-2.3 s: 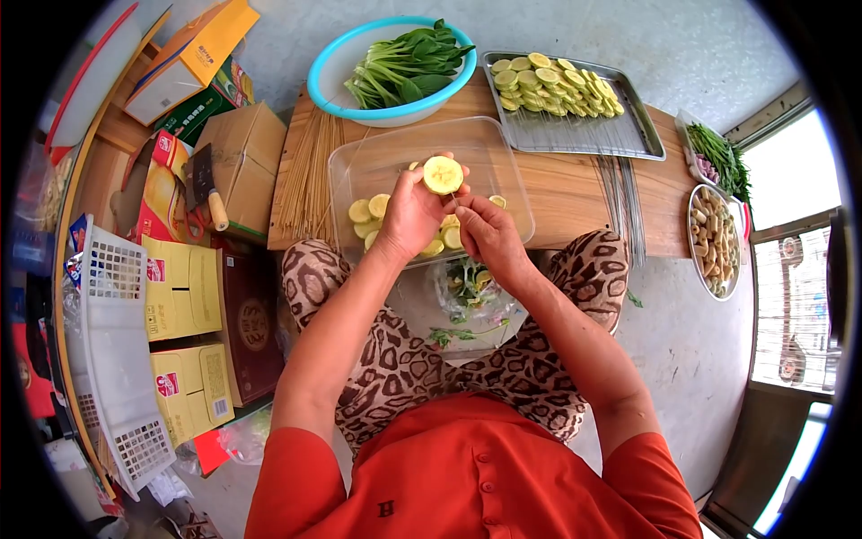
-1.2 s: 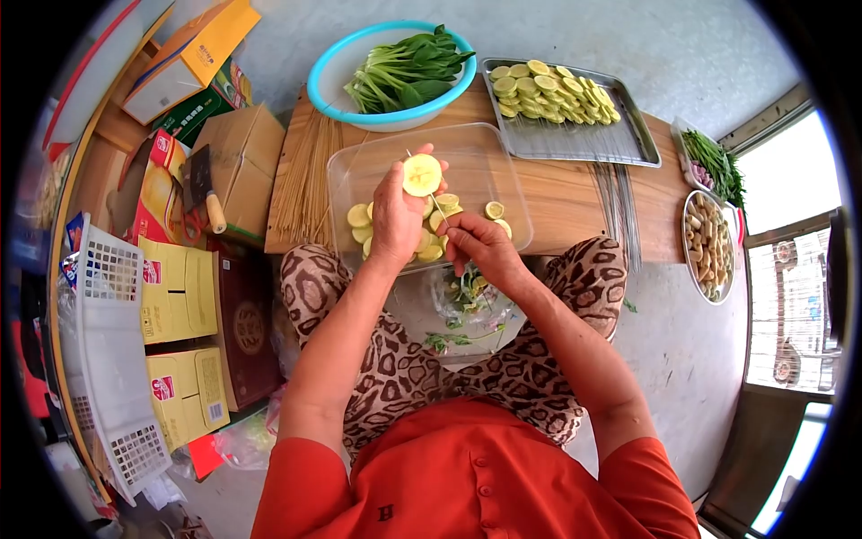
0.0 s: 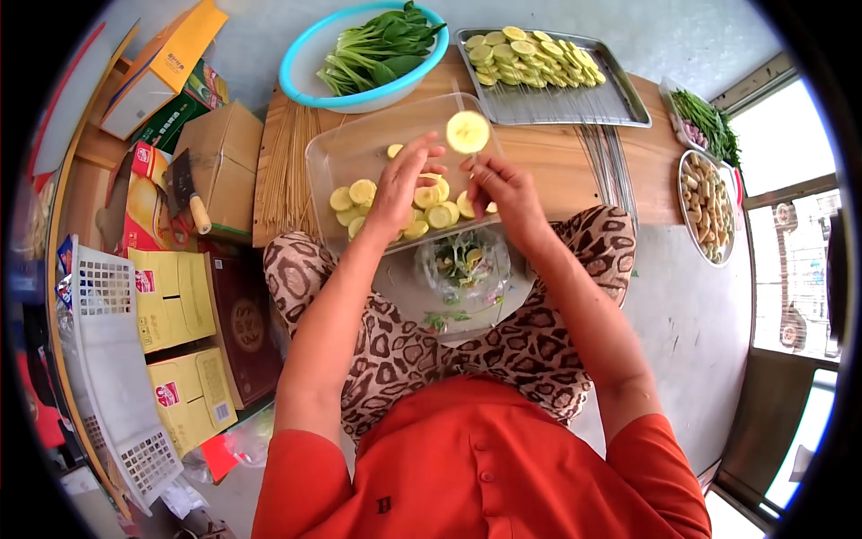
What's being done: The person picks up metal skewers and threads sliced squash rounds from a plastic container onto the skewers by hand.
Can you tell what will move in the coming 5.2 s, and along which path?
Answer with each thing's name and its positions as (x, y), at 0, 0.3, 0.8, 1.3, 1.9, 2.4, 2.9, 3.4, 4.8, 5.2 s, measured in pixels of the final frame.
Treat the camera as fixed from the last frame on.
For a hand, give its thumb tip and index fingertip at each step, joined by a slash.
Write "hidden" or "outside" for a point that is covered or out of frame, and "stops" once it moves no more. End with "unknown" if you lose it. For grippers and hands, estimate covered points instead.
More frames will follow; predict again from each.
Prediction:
thin metal skewer: (475, 162) (521, 181) (520, 164) (510, 166) (491, 176) (453, 218) (451, 216) (450, 215) (443, 201) (434, 201)
large squash slice: (467, 132) (519, 124) (516, 130) (506, 135) (480, 146) (433, 187) (430, 187) (431, 188) (426, 174) (418, 177)
small squash slice: hidden hidden hidden hidden (426, 156) (378, 136) (384, 138) (385, 139) (410, 143) (399, 146)
left hand: (419, 152)/(437, 145) (441, 196)/(446, 181) (446, 207)/(443, 194) (445, 211)/(445, 202) (415, 152)/(419, 151) (352, 129)/(384, 126) (356, 132)/(391, 128) (358, 132)/(392, 128) (383, 136)/(418, 130) (376, 140)/(409, 128)
right hand: (478, 169)/(464, 173) (522, 160)/(508, 160) (521, 165)/(505, 166) (511, 169)/(496, 170) (496, 181)/(481, 187) (462, 214)/(448, 225) (457, 214)/(446, 226) (458, 214)/(444, 224) (449, 203)/(435, 213) (437, 207)/(426, 214)

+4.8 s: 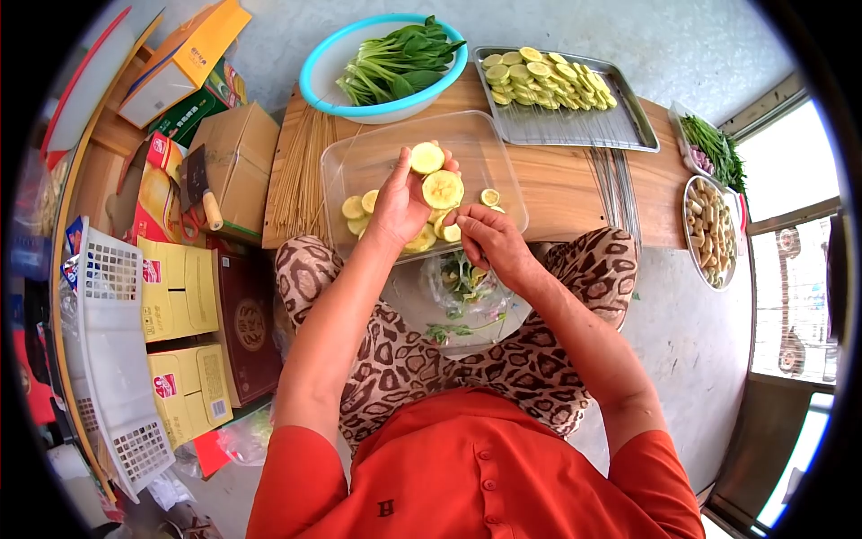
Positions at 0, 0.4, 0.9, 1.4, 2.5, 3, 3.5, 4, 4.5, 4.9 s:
thin metal skewer: (457, 216) (447, 215) (446, 217) (439, 213) (469, 184) (601, 118) (603, 96) hidden hidden hidden
large squash slice: (442, 189) (433, 191) (433, 194) (417, 181) (438, 146) (582, 86) hidden hidden hidden hidden
small squash slice: (427, 158) (416, 159) (416, 162) (399, 151) (411, 121) (568, 66) hidden hidden hidden hidden
left hand: (402, 149)/(436, 145) (395, 152)/(427, 143) (396, 153)/(429, 146) (374, 145)/(404, 131) (372, 150)/(387, 142) (409, 151)/(421, 147) (425, 149)/(438, 145) (435, 157)/(449, 157) (443, 164)/(454, 164) (447, 166)/(458, 167)
right hand: (462, 218)/(447, 227) (449, 221)/(439, 227) (447, 213)/(437, 224) (445, 227)/(443, 228) (509, 211)/(499, 217) (618, 132)/(611, 134) (596, 91)/(591, 93) (638, 161)/(636, 166) (636, 214)/(636, 214) (639, 215)/(638, 217)

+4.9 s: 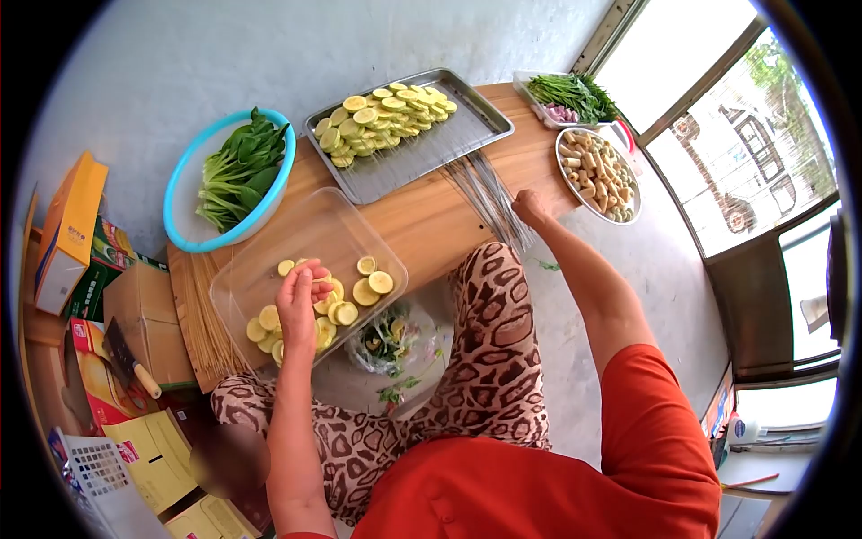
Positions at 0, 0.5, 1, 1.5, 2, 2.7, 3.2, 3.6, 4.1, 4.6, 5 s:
thin metal skewer: hidden (501, 200) (505, 204) (361, 331) (368, 271) (364, 266) (357, 283) (314, 329) (308, 334) stops
large squash slice: (366, 292) (366, 292) (366, 292) (366, 292) (366, 292) (368, 290) (283, 272) (241, 291) (225, 292) stops
left hand: (305, 270)/(316, 263) (309, 271)/(319, 264) (305, 273)/(316, 266) (281, 276)/(292, 265) (332, 292)/(332, 283) (365, 292)/(357, 279) (271, 264)/(282, 262) (215, 287)/(236, 276) (202, 293)/(218, 281) unknown
right hand: (516, 205)/(517, 205) (511, 216)/(512, 215) (516, 206)/(515, 210) (371, 343)/(373, 342) (362, 264)/(358, 268) (363, 259)/(358, 265) (357, 283)/(355, 295) (338, 330)/(333, 343) stops

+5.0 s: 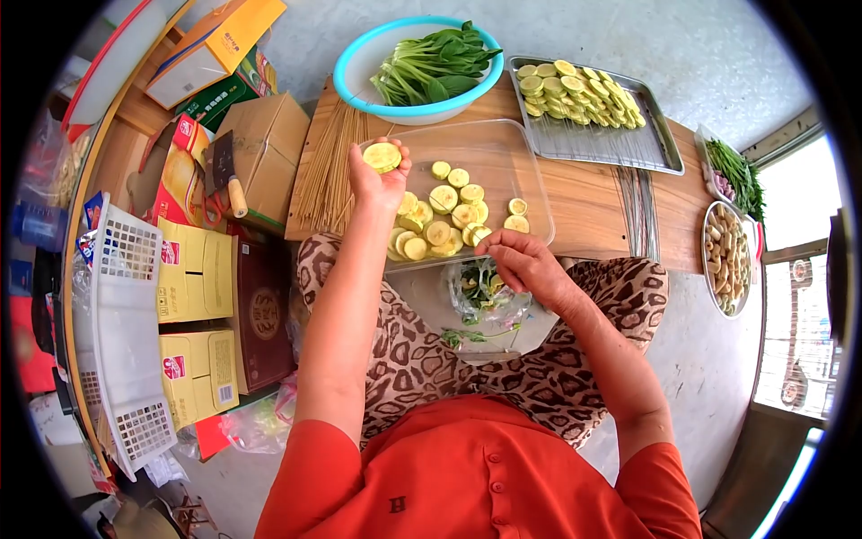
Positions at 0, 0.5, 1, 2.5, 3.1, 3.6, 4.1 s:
thin metal skewer: (462, 232) (459, 231) (460, 229) (457, 221) (512, 205) (517, 216) (500, 232)
large squash slice: (381, 156) (395, 159) (415, 167) (429, 170) (498, 155) (502, 167) (475, 189)
medium squash slice: (443, 198) (443, 198) (443, 198) (443, 198) (443, 198) (444, 199) (405, 147)
left hand: (353, 146)/(384, 142) (367, 147)/(399, 143) (383, 149)/(419, 149) (401, 148)/(439, 153) (442, 168)/(440, 165) (447, 210)/(454, 185) (393, 143)/(417, 141)
right hand: (495, 248)/(480, 256) (483, 245)/(469, 253) (477, 237)/(464, 246) (469, 223)/(458, 231) (520, 200)/(508, 205) (523, 212)/(512, 219) (511, 233)/(499, 243)

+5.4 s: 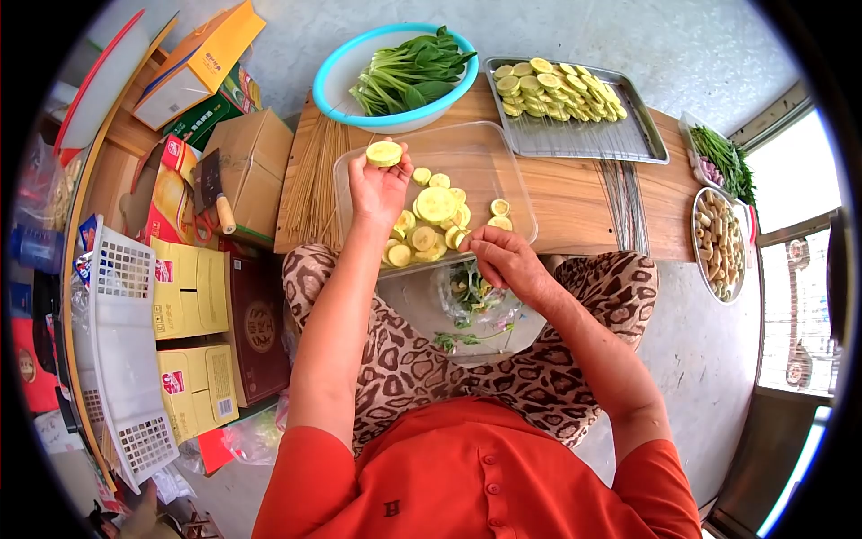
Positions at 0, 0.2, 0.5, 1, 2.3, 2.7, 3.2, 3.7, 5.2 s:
thin metal skewer: (466, 237) (465, 237) (462, 233) (449, 230) (452, 230) (450, 227) (445, 220) (444, 230) (625, 115)
large squash slice: (436, 200) (435, 201) (435, 196) (419, 194) (423, 192) (421, 189) (411, 184) (400, 183) (593, 81)
medium squash slice: (384, 154) (391, 154) (403, 156) (382, 153) (383, 148) (389, 150) (395, 153) (381, 157) (571, 68)
left hand: (368, 152)/(391, 140) (374, 153)/(399, 141) (385, 155)/(413, 143) (369, 152)/(393, 139) (361, 146)/(385, 132) (372, 147)/(399, 134) (385, 149)/(406, 135) (367, 149)/(394, 139) (452, 161)/(461, 164)

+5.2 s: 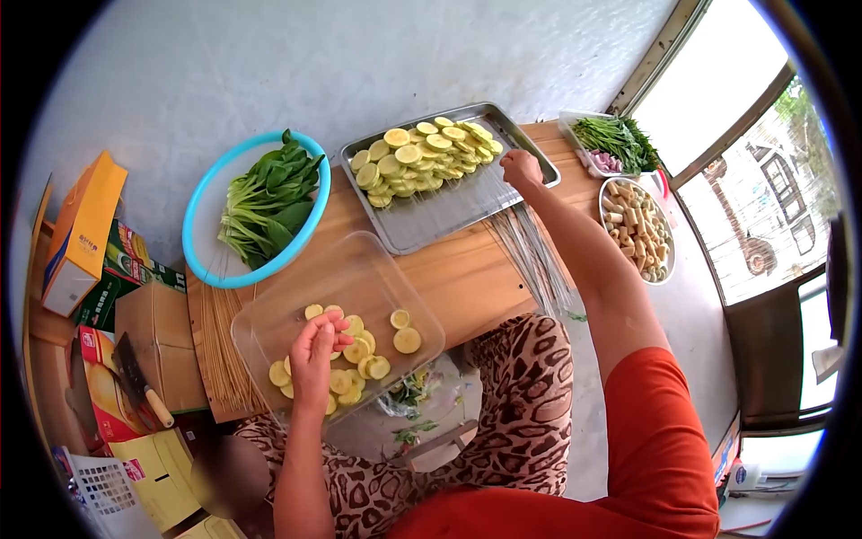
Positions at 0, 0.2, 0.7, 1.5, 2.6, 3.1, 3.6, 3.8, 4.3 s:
thin metal skewer: hidden hidden hidden (575, 240) (465, 339) (376, 397) (403, 353) (393, 354) (391, 354)
left hand: (328, 323)/(339, 315) (333, 325)/(343, 317) (343, 335)/(354, 325) (351, 337)/(357, 324) (297, 338)/(315, 321) (323, 361)/(344, 354) (363, 353)/(344, 338) (367, 356)/(341, 339) (352, 345)/(343, 332)
right hand: (504, 160)/(504, 164) (509, 158)/(514, 161) (571, 233)/(576, 237) (574, 275)/(571, 275) (521, 344)/(507, 336) (381, 409)/(376, 406) (403, 345)/(394, 349) (390, 352)/(384, 355) (386, 362)/(382, 363)

